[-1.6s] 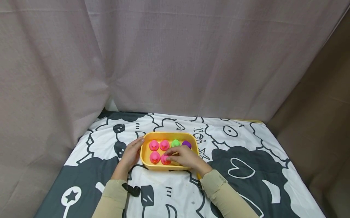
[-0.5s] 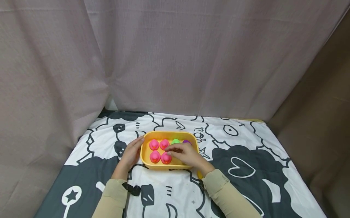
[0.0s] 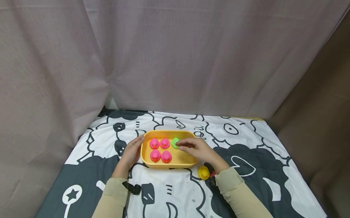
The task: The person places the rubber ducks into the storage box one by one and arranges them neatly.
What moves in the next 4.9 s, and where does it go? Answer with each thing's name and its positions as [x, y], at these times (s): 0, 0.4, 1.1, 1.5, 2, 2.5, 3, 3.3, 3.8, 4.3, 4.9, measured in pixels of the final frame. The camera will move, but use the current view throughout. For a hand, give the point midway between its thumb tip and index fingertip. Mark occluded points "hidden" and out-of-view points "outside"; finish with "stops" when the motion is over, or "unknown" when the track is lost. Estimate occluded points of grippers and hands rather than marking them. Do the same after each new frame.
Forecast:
yellow rubber duck: [204, 173] [204, 173] [204, 173] [204, 173] [204, 173] [204, 173] [204, 173] [204, 172] [205, 168] [206, 165] [206, 158]
right hand: [184, 146] [200, 145] [212, 157] [211, 168] [210, 169] [209, 172] [210, 170] [210, 169] [211, 164] [213, 162] [213, 154]

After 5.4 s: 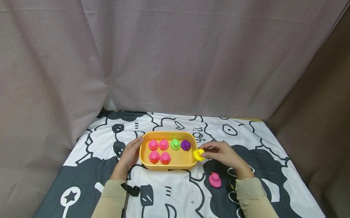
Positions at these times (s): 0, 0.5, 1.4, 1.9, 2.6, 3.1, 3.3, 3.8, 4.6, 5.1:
yellow rubber duck: [199, 154] [183, 156] [178, 158] stops
right hand: [206, 151] [189, 154] [185, 156] [205, 155] [215, 169] [215, 170] [215, 172] stops

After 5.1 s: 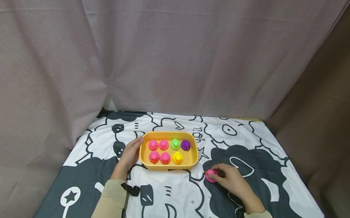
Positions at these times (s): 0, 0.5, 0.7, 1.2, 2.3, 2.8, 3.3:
pink rubber duck: [211, 176] [210, 176] [210, 172] [209, 161] [190, 151] [187, 155] [188, 157]
right hand: [215, 173] [213, 173] [215, 170] [215, 159] [197, 151] [193, 154] [193, 156]

